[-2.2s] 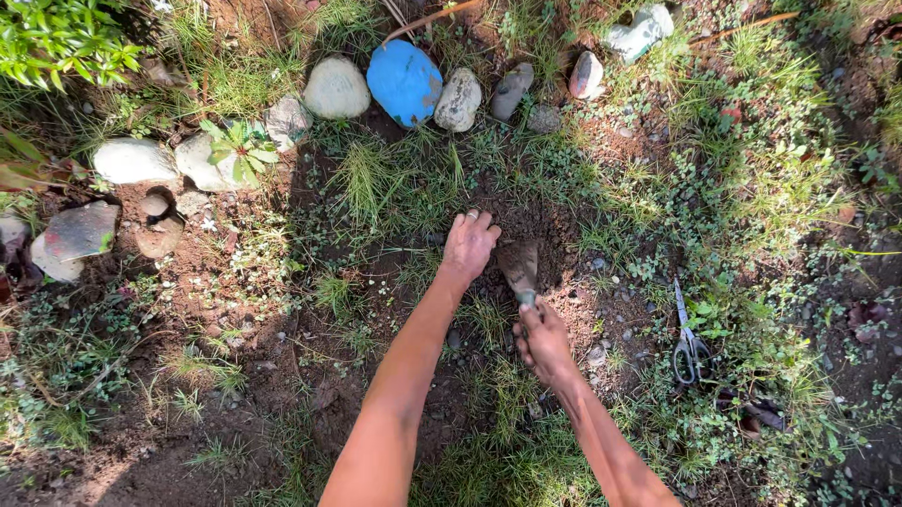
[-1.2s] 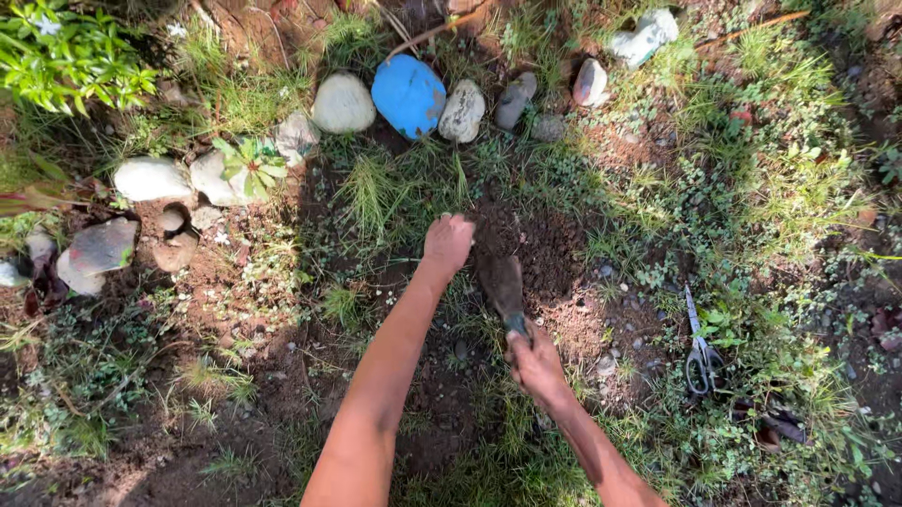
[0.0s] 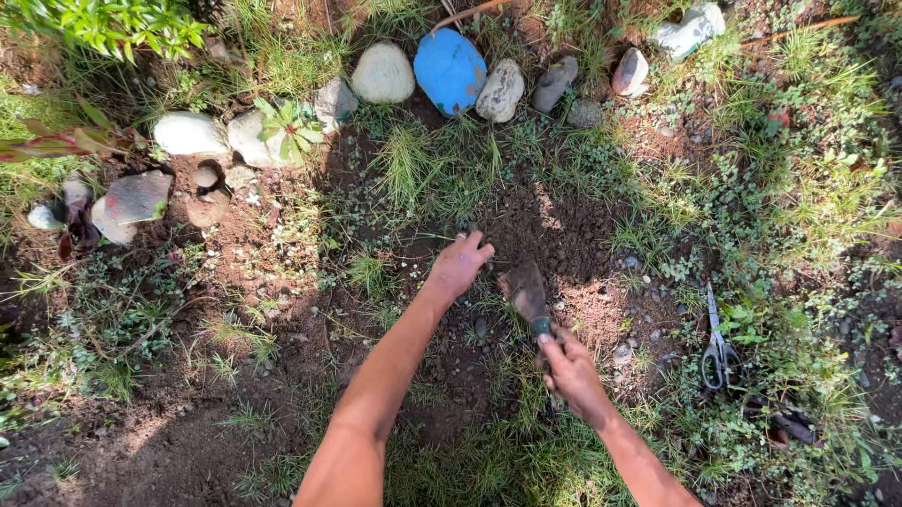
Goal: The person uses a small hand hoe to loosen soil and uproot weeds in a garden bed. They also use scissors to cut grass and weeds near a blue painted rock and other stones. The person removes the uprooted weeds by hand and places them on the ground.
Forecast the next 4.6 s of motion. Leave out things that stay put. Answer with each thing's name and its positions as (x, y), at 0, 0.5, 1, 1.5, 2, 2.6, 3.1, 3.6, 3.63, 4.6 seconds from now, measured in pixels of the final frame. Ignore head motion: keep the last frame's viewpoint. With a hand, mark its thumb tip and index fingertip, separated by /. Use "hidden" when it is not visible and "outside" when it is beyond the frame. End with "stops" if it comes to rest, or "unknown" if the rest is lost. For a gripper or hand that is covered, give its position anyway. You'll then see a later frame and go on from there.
small hand hoe with green handle: (533, 308) (533, 298) (507, 279) (492, 273) (482, 281) (513, 263) (506, 303) (477, 299) (480, 305) (470, 286)
left hand: (478, 259)/(489, 251) (477, 267)/(484, 243) (479, 248)/(480, 241) (475, 259)/(464, 232) (455, 243)/(451, 229) (388, 236)/(386, 233) (451, 266)/(453, 246) (432, 255)/(435, 250) stops
right hand: (543, 337)/(541, 320) (536, 331)/(538, 312) (508, 310)/(507, 300) (491, 295)/(489, 291) (491, 307)/(493, 298) (520, 300)/(531, 279) (513, 340)/(518, 319) (485, 330)/(486, 317) (488, 334)/(488, 321) (479, 318)/(482, 298)

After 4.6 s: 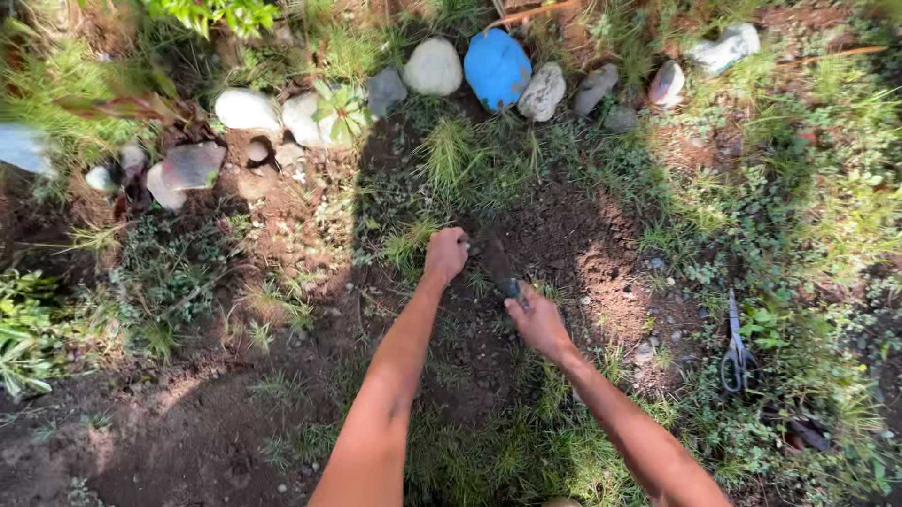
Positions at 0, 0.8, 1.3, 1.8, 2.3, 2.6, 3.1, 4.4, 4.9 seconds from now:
small hand hoe with green handle: (505, 275) (494, 282) (515, 255) (531, 265) (514, 258) (548, 247) (554, 298) (560, 208) (589, 202)
left hand: (463, 246)/(465, 239) (465, 250)/(462, 245) (439, 228)/(441, 225) (433, 215)/(431, 214) (489, 229)/(491, 224) (499, 240)/(500, 232) (501, 280)/(507, 276) (522, 249)/(519, 237) (548, 236)/(544, 225)
right hand: (512, 305)/(514, 288) (503, 307)/(500, 309) (517, 290)/(526, 269) (534, 297)/(539, 281) (512, 284)/(516, 276) (548, 280)/(554, 265) (560, 334)/(561, 319) (591, 248)/(572, 218) (617, 222)/(603, 209)

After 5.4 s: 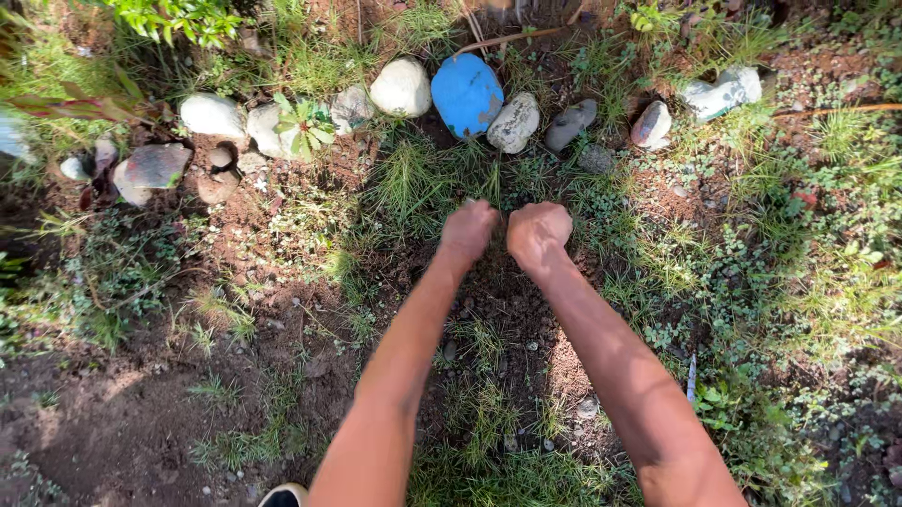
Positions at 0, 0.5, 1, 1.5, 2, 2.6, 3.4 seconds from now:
small hand hoe with green handle: (535, 244) (529, 234) (557, 300) (488, 295) (484, 264) (489, 255) (517, 268)
left hand: (484, 220)/(485, 225) (466, 261)/(487, 244) (480, 238)/(483, 237) (476, 240)/(484, 235) (472, 236)/(484, 218) (481, 217)/(485, 208) (481, 200)/(482, 196)
right hand: (527, 231)/(530, 234) (543, 237)/(547, 239) (564, 331)/(568, 321) (492, 323)/(493, 312) (487, 289)/(494, 282) (483, 281)/(491, 278) (514, 281)/(514, 283)

